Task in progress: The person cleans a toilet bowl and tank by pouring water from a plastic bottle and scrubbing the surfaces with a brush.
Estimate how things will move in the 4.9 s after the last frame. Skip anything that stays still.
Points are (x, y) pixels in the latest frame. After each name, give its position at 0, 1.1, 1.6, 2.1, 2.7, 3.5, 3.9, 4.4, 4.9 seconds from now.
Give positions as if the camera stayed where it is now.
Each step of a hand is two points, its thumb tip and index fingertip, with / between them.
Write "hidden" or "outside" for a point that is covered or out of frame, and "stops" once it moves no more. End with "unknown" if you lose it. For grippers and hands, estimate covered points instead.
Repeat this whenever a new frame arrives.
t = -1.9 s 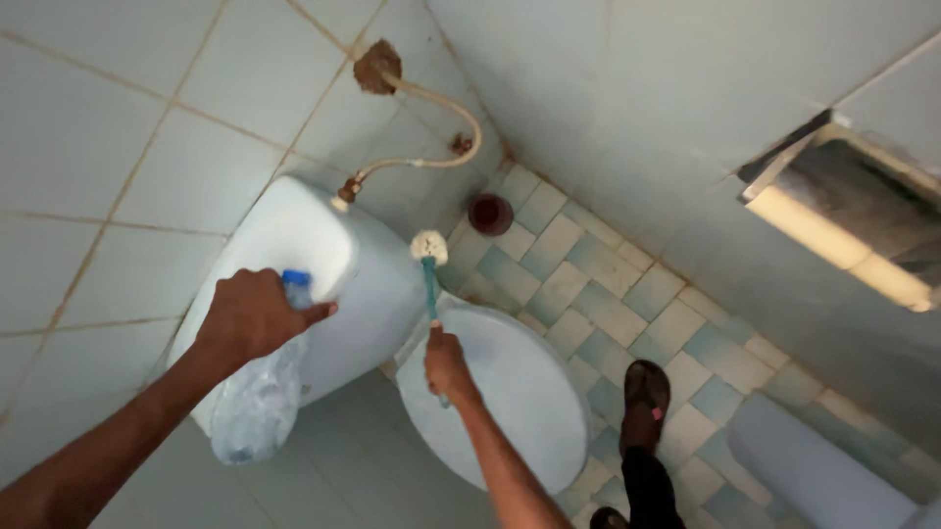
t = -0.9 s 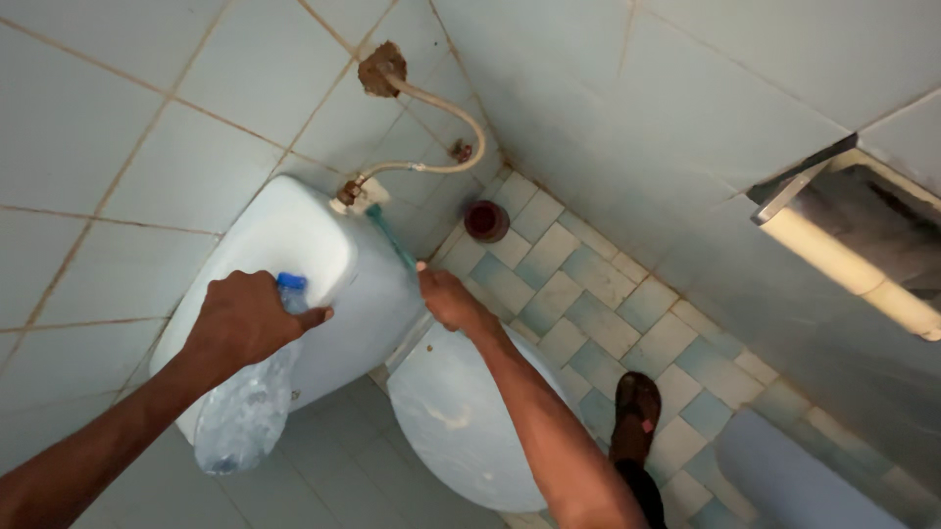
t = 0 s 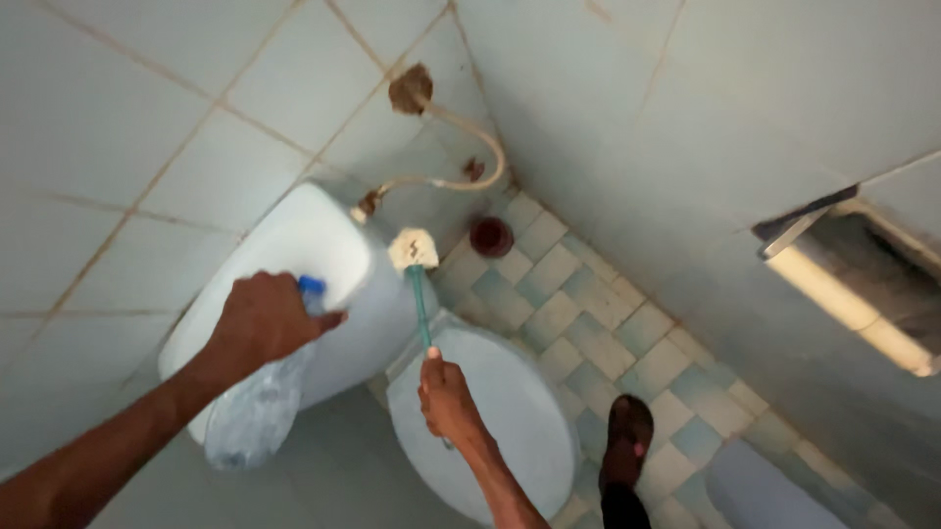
toilet brush with green handle: (421, 298) (408, 304) (441, 324) (424, 314) (450, 326) (433, 295) (417, 264) (377, 233) (409, 257)
clear plastic bottle with blue cap: (263, 389) (282, 374) (276, 376) (279, 377) (278, 378) (273, 384) (270, 368) stops
left hand: (346, 318)/(283, 312) (357, 313)/(296, 313) (354, 313)/(295, 309) (355, 311)/(295, 304) (357, 312)/(297, 308) (355, 320)/(306, 301) (349, 312)/(300, 293) (347, 309)/(299, 287) (343, 310)/(293, 293)
right hand: (434, 344)/(433, 383) (412, 360)/(400, 401) (444, 359)/(438, 398) (424, 366)/(409, 408) (446, 344)/(442, 378) (442, 323)/(450, 366) (432, 313)/(443, 362) (405, 275)/(419, 314) (437, 310)/(448, 350)

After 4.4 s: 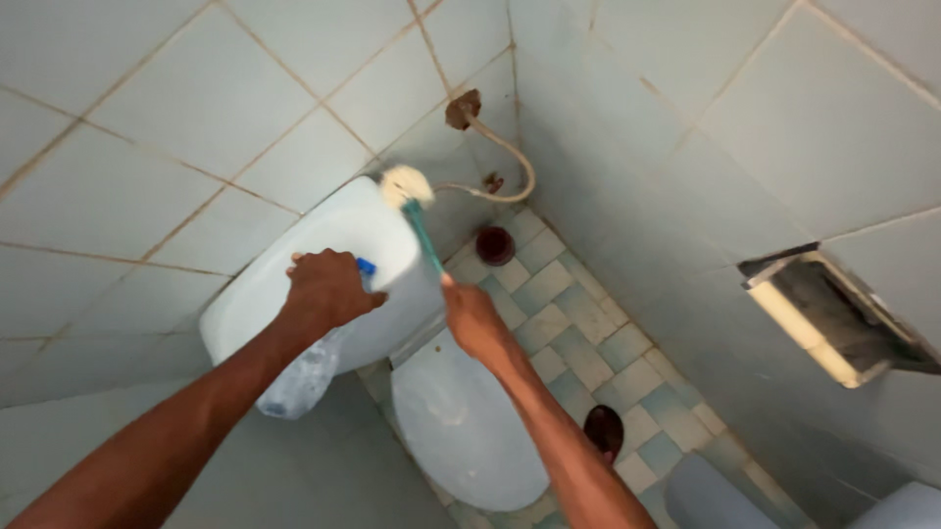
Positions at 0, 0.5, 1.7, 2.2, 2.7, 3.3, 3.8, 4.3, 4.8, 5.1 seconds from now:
toilet brush with green handle: (422, 238) (442, 262) (423, 232) (420, 243) (456, 290) (438, 252) (440, 251) (457, 278) (448, 255) (456, 286)
right hand: (445, 276)/(450, 312) (464, 310)/(469, 346) (444, 273)/(455, 318) (442, 282)/(450, 316) (471, 331)/(481, 370) (455, 286)/(460, 323) (459, 285)/(467, 325) (476, 320)/(488, 362) (463, 287)/(468, 325) (473, 315)/(484, 354)

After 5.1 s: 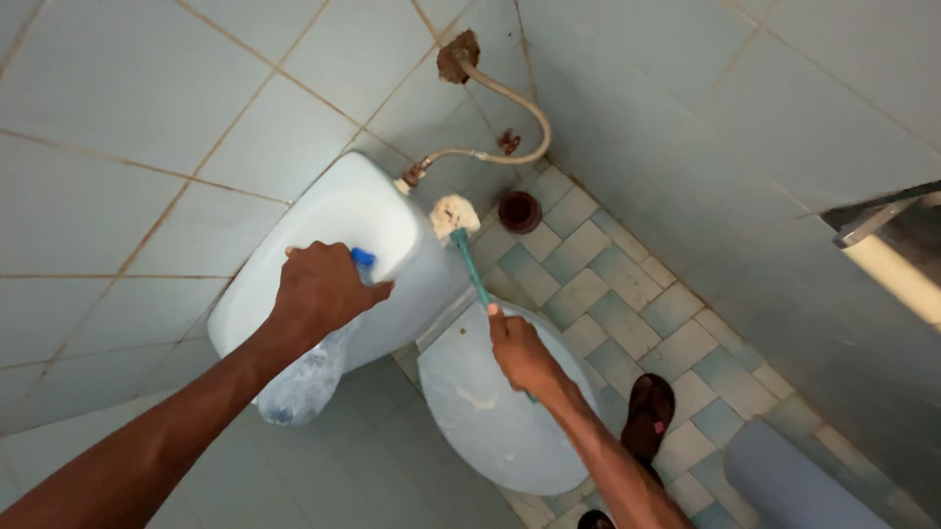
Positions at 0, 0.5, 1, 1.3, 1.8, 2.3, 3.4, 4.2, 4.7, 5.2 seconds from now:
toilet brush with green handle: (470, 267) (451, 242) (445, 239) (451, 242) (483, 298) (463, 275) (473, 287) (452, 236) (473, 273) (493, 305)
left hand: (393, 290)/(340, 286) (393, 295)/(341, 286) (389, 299)/(336, 288) (394, 301)/(334, 284) (383, 298)/(325, 283) (384, 300)/(329, 281) (389, 304)/(336, 298) (396, 308)/(338, 289) stops
right hand: (490, 299)/(504, 342) (472, 280)/(476, 318) (468, 279)/(471, 317) (472, 279)/(480, 317) (505, 335)/(521, 376) (480, 314)/(489, 358) (493, 328)/(501, 366) (473, 274)/(483, 315) (495, 308)/(500, 345) (507, 335)/(512, 376)

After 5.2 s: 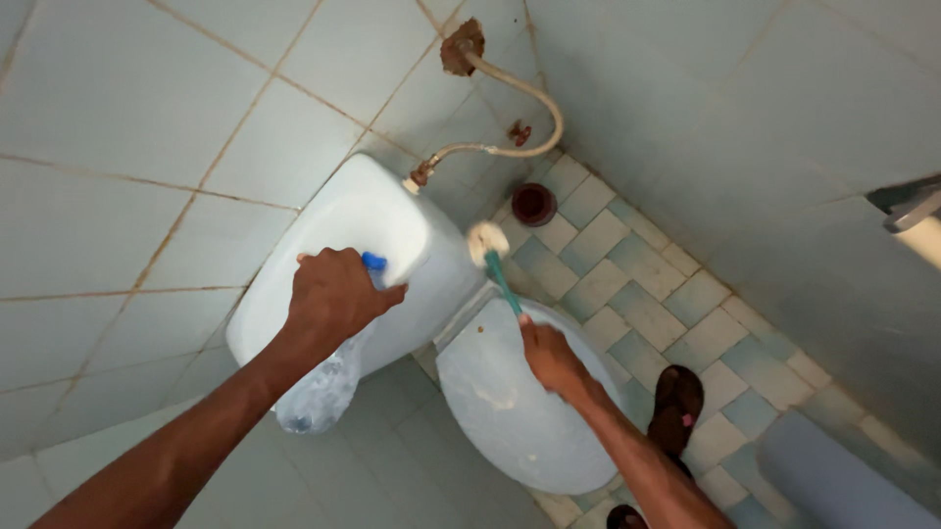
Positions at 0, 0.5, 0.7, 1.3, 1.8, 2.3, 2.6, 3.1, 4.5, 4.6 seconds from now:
toilet brush with green handle: (503, 284) (489, 267) (508, 299) (522, 299) (520, 290) (476, 241) (470, 239) (461, 232) (419, 193) (418, 189)
right hand: (520, 313)/(529, 354) (511, 300)/(519, 333) (528, 329)/(541, 369) (550, 325)/(564, 367) (547, 323)/(550, 338) (498, 279)/(506, 304) (491, 276)/(500, 309) (486, 268)/(497, 299) (442, 235)/(459, 261) (442, 236)/(460, 270)

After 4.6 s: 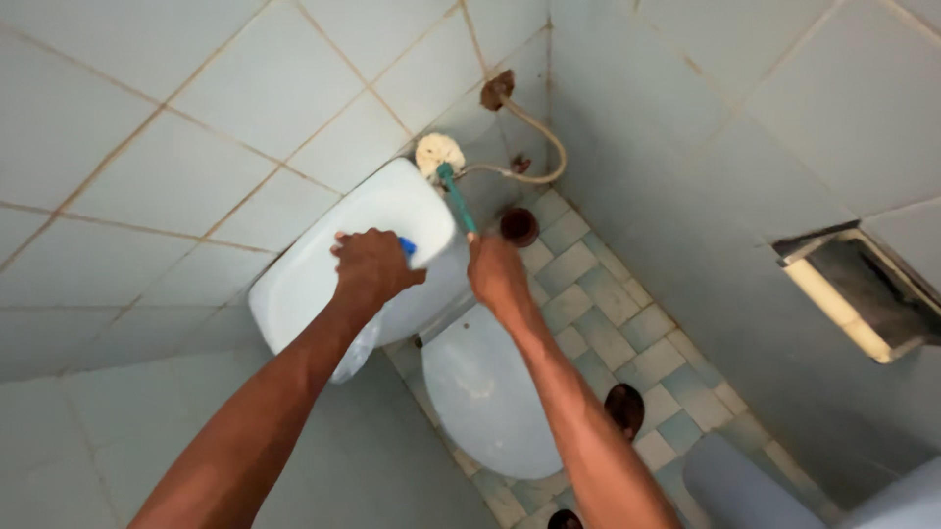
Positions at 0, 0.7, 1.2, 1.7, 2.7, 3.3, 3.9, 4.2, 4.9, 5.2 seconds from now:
toilet brush with green handle: (457, 200) (463, 200) (457, 202) (466, 219) (471, 240) (469, 220) (470, 209) (488, 257) (490, 272) (472, 235)
left hand: (418, 285)/(377, 270) (419, 282)/(374, 269) (421, 280)/(376, 264) (418, 279)/(375, 263) (417, 274)/(373, 260) stops
right hand: (472, 240)/(479, 271) (476, 236)/(480, 263) (474, 240)/(477, 265) (477, 259)/(478, 279) (482, 281)/(479, 312) (477, 248)/(479, 281) (488, 244)/(491, 269) (501, 279)/(503, 306) (496, 303)/(490, 337) (487, 270)/(477, 299)

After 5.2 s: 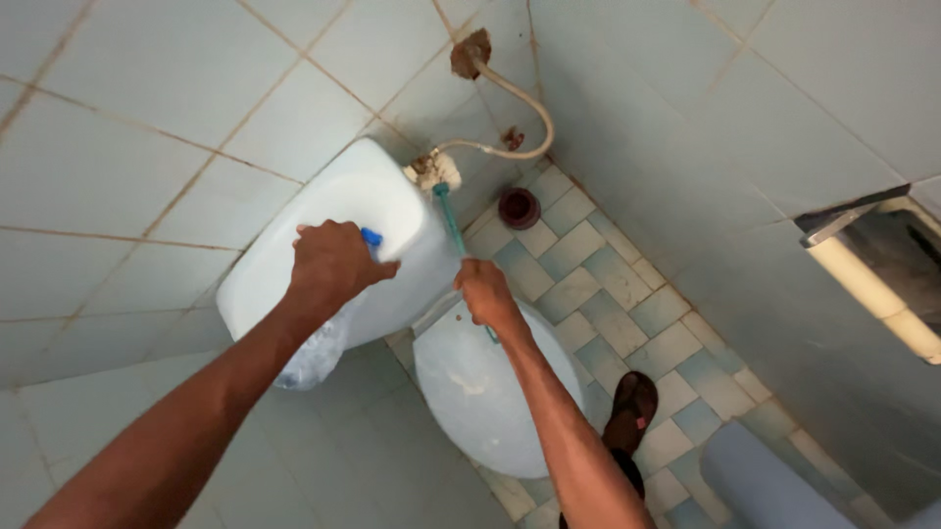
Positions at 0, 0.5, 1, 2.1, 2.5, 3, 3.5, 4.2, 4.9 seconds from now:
toilet brush with green handle: (450, 220) (459, 241) (454, 241) (466, 260) (470, 265) (478, 285) (454, 249) (475, 264) (483, 301)
clear plastic bottle with blue cap: (321, 328) (320, 332) (319, 335) (317, 333) (322, 338) (324, 334) (324, 338) (326, 330) (343, 314)
left hand: (399, 271)/(344, 249) (395, 278)/(338, 257) (394, 278)/(334, 260) (396, 277)/(332, 252) (399, 279)/(349, 266) (400, 276)/(347, 273) (401, 281)/(347, 277) (399, 285)/(347, 284) (407, 261)/(358, 242)
right hand: (467, 259)/(458, 289) (475, 296)/(477, 265) (462, 302)/(459, 255) (473, 303)/(474, 279) (475, 307)/(477, 277) (484, 331)/(484, 298) (472, 316)/(469, 283) (486, 295)/(481, 279) (494, 339)/(486, 319)

